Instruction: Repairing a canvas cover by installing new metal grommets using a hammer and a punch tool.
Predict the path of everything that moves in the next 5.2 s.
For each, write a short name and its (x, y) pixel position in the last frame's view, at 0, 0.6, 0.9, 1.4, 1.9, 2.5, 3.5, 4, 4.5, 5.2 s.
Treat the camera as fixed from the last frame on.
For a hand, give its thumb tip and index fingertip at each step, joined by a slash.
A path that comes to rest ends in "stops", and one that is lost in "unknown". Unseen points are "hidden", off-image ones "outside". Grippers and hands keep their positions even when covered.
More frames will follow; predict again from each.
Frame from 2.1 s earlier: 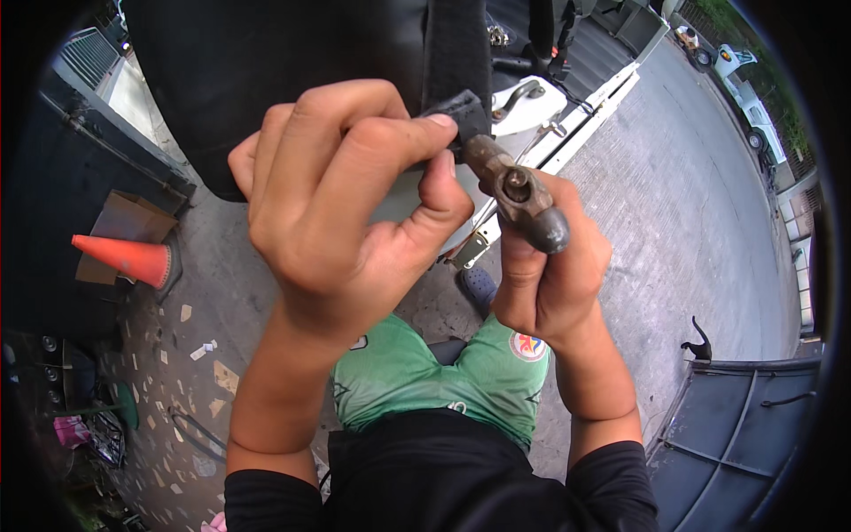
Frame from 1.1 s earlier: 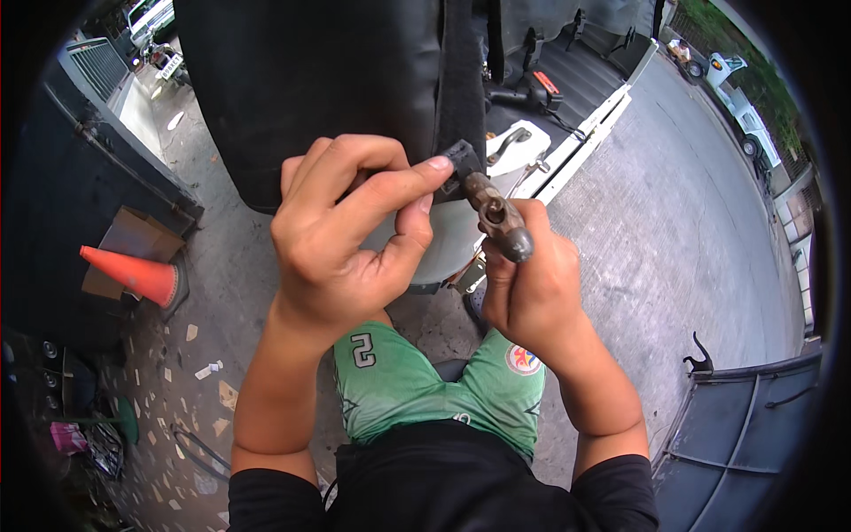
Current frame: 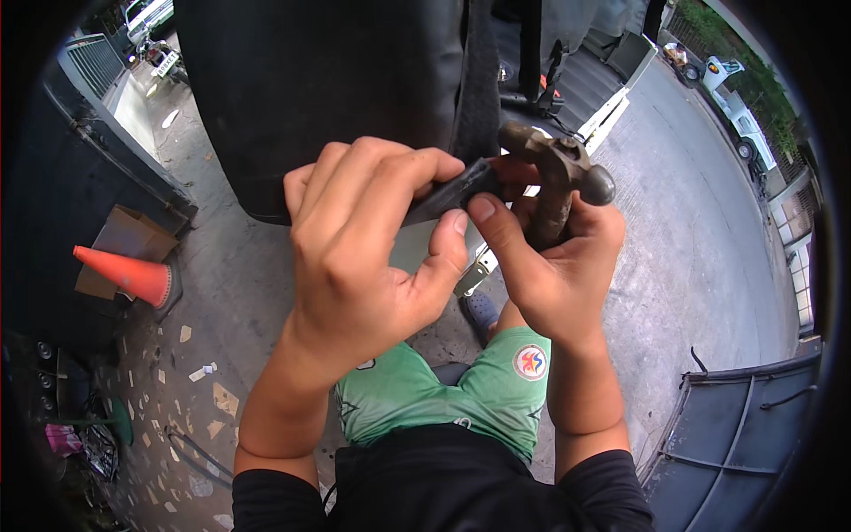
ball-peen hammer: (555, 197) (526, 222) (529, 214) (570, 285) (533, 268) (526, 268) (521, 305) (505, 315) (502, 279) (481, 287)
black canvas cover: (339, 86) (340, 96) (341, 95) (356, 120) (355, 142) (365, 151) (337, 144) (333, 132) (331, 113) (311, 89)
silver metal grommet: hidden (462, 221) (464, 221) (478, 271) (464, 277) (480, 284) (447, 296) (432, 276) (433, 261) (417, 272)
left hand: (439, 213)/(445, 170) (454, 225)/(442, 205) (444, 230)/(447, 206) (449, 276)/(458, 254) (396, 322)/(388, 287) (453, 290)/(457, 270) (434, 305)/(417, 279) (413, 279)/(408, 264) (418, 264)/(415, 246) (398, 273)/(399, 256)
right hand: (483, 202)/(498, 149) (480, 237)/(486, 203) (484, 230)/(485, 204) (493, 287)/(502, 257) (479, 265)/(468, 257) (498, 266)/(479, 268) (442, 298)/(458, 273) (436, 284)/(461, 270) (441, 278)/(455, 249) (434, 287)/(448, 271)

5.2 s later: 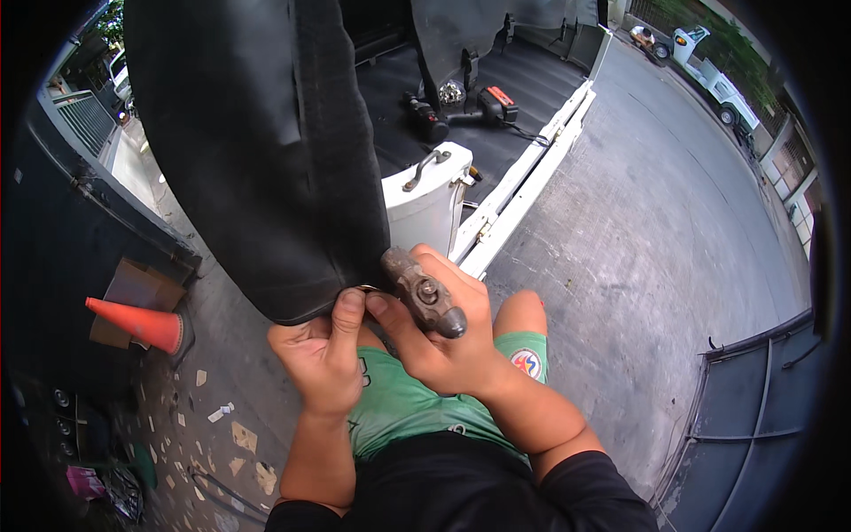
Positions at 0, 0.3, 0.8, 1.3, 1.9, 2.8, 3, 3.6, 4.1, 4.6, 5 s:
ball-peen hammer: (424, 295) (383, 324) (432, 282) (448, 279) (445, 281) (450, 279) (452, 271) (445, 269) (429, 264) (434, 269) (431, 274)
black canvas cover: (259, 153) (249, 142) (256, 138) (277, 140) (282, 140) (291, 129) (286, 120) (270, 122) (257, 104) (253, 96) (250, 92)
silver metal grommet: (366, 289) (369, 287) (374, 284) (384, 278) (383, 283) (393, 276) (396, 266) (382, 273) (378, 265) (380, 265) (374, 272)
left hand: (351, 292)/(350, 277) (349, 281)/(355, 273) (361, 291)/(371, 277) (367, 283)/(377, 275) (371, 288)/(368, 270) (383, 282)/(376, 277) (383, 272)/(382, 266) (371, 277)/(370, 265) (364, 267)/(375, 261) (362, 263)/(395, 275) (356, 272)/(380, 282)
right hand: (383, 300)/(391, 284) (376, 317)/(374, 267) (386, 292)/(395, 278) (395, 287)/(401, 277) (392, 284)/(401, 278) (396, 281)/(404, 259) (401, 271)/(413, 264) (389, 282)/(402, 267) (394, 273)/(400, 260) (392, 272)/(403, 264) (386, 280)/(396, 268)

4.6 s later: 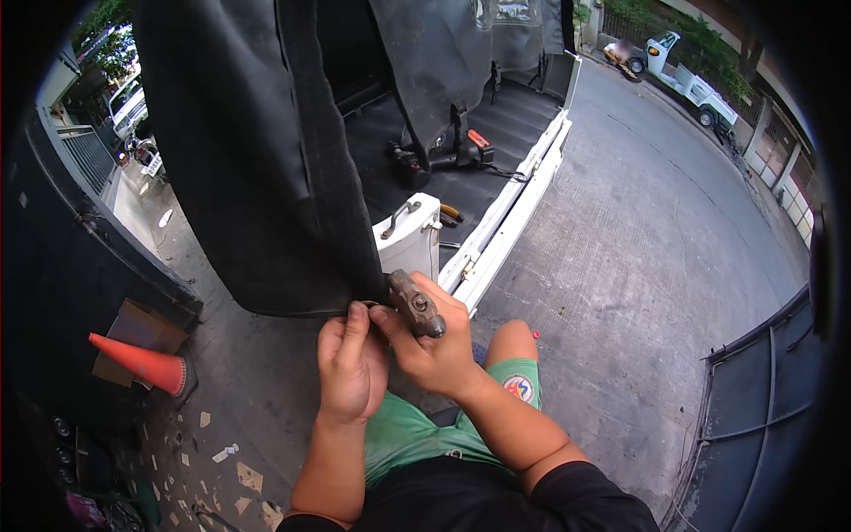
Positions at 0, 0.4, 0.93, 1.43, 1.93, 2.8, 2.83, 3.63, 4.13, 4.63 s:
ball-peen hammer: (416, 306) (414, 310) (413, 312) (409, 313) (399, 316) (405, 342) (404, 341) (385, 267) (392, 245) (392, 225)
black canvas cover: (253, 160) (250, 156) (250, 159) (251, 156) (249, 159) (265, 181) (265, 181) (265, 183) (270, 200) (272, 211)
left hand: (353, 304)/(382, 312) (348, 312)/(370, 320) (351, 316)/(361, 310) (350, 309)/(353, 300) (346, 309)/(350, 303) (350, 293)/(365, 296) (351, 293)/(365, 297) (342, 292)/(341, 275) (346, 285)/(340, 267) (351, 279)/(339, 262)
right hand: (379, 310)/(388, 303) (375, 317)/(383, 306) (373, 318)/(382, 312) (377, 317)/(385, 310) (371, 317)/(375, 306) (404, 320)/(367, 290) (404, 316)/(368, 289) (398, 281)/(385, 261) (376, 262)/(394, 253) (370, 252)/(389, 246)

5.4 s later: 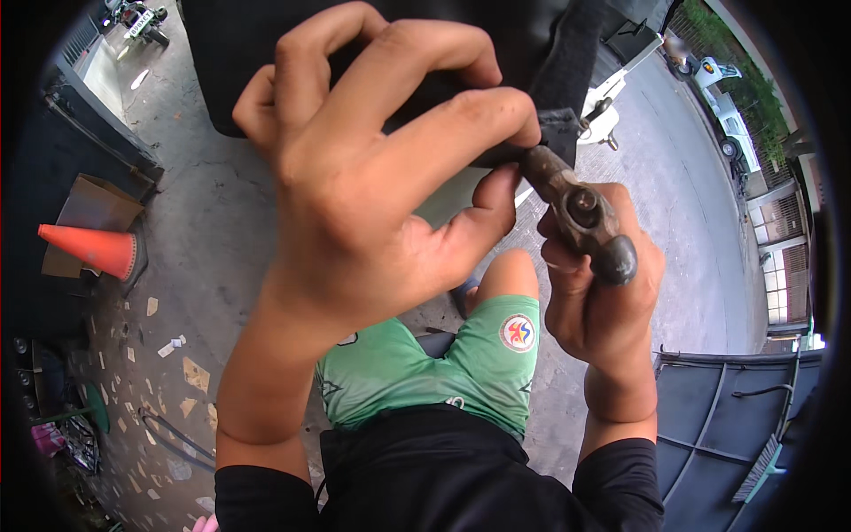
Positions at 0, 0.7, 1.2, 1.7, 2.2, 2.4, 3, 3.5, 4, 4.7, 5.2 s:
ball-peen hammer: (580, 217) (567, 236) (526, 235) (517, 196) (552, 245) (531, 243) (523, 236) (490, 228) (458, 221) (467, 248) (497, 216)
black canvas cover: (386, 20) (416, 7) outside outside outside outside outside outside outside outside outside
left hand: (471, 171)/(511, 121) (467, 149)/(516, 113) (473, 150)/(498, 116) (467, 134)/(499, 115) (462, 159)/(508, 133) (470, 162)/(515, 130) (466, 155)/(529, 131) (452, 142)/(508, 121) (431, 191)/(479, 117) (480, 218)/(481, 125) (452, 158)/(492, 124)
right hand: (523, 242)/(542, 200) (529, 232)/(548, 213) (503, 233)/(527, 222) (506, 203)/(529, 190) (505, 251)/(533, 237) (500, 258)/(528, 234) (483, 241)/(515, 230) (456, 214)/(470, 239) (423, 215)/(463, 221) (439, 243)/(483, 239) (465, 210)/(491, 214)

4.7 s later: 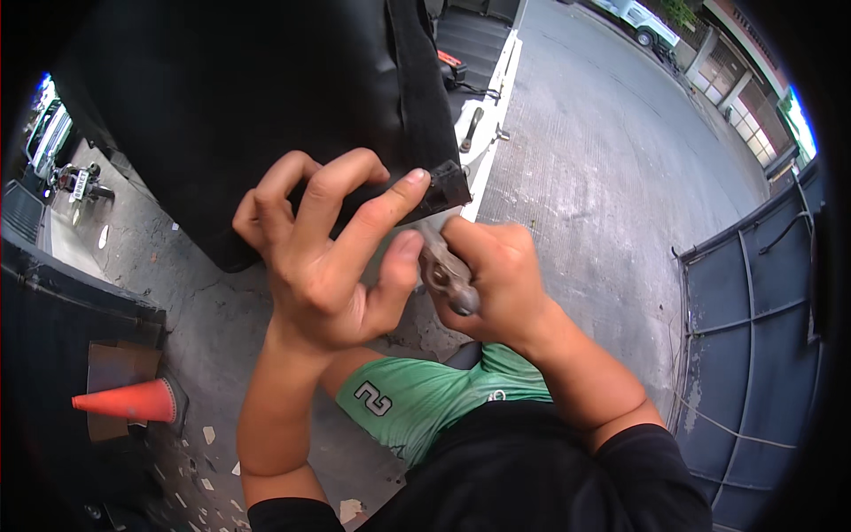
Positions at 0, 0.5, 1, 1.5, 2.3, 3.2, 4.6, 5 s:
ball-peen hammer: (447, 273) (455, 240) (485, 257) (458, 263) (470, 246) (504, 232) (447, 119) (447, 119)
black canvas cover: (266, 100) (264, 104) (278, 112) (249, 67) (250, 85) (226, 36) hidden (200, 134)
left hand: (438, 253)/(407, 182) (400, 216)/(414, 179) (407, 231)/(437, 190) (388, 223)/(415, 188) (405, 210)/(400, 194) (376, 224)/(369, 213) (419, 274)/(409, 274) (453, 250)/(430, 256)
right hand: (424, 279)/(455, 260) (429, 247)/(449, 241) (449, 268)/(480, 252) (445, 269)/(473, 250) (442, 262)/(467, 247) (476, 226)/(489, 225) (317, 120)/(318, 117) (364, 129)/(363, 125)

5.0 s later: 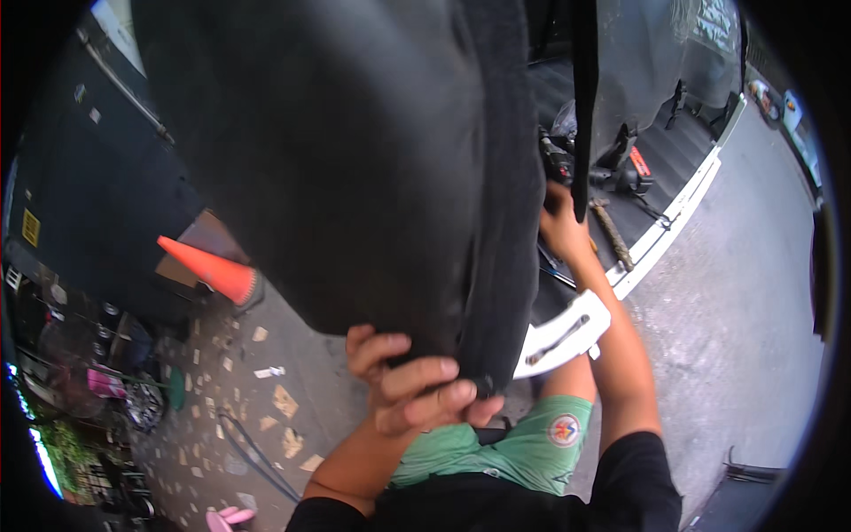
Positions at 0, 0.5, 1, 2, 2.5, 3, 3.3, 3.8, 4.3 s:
black canvas cover: (359, 173) (414, 215) (421, 247) (411, 270) (418, 276) (426, 268) (425, 267) (445, 272) (452, 263)
metal grommet washer ring: hidden (520, 379) (509, 364) (520, 356) (518, 358) (521, 350) (514, 355) (523, 353) (537, 355)
left hand: (505, 395)/(477, 396) (525, 345)/(495, 329) (529, 344)/(514, 334) (494, 349)/(508, 341) (495, 357)/(503, 342) (493, 342)/(495, 334) (482, 355)/(493, 339) (494, 362)/(509, 341) (496, 338)/(514, 324)
right hand: (539, 201)/(541, 195) (556, 387)/(533, 384) (528, 365)/(535, 364) (550, 361)/(566, 347) (528, 361)/(549, 344) (522, 359)/(549, 333) (525, 359)/(549, 329) (524, 351)/(549, 319) (536, 355)/(556, 330)

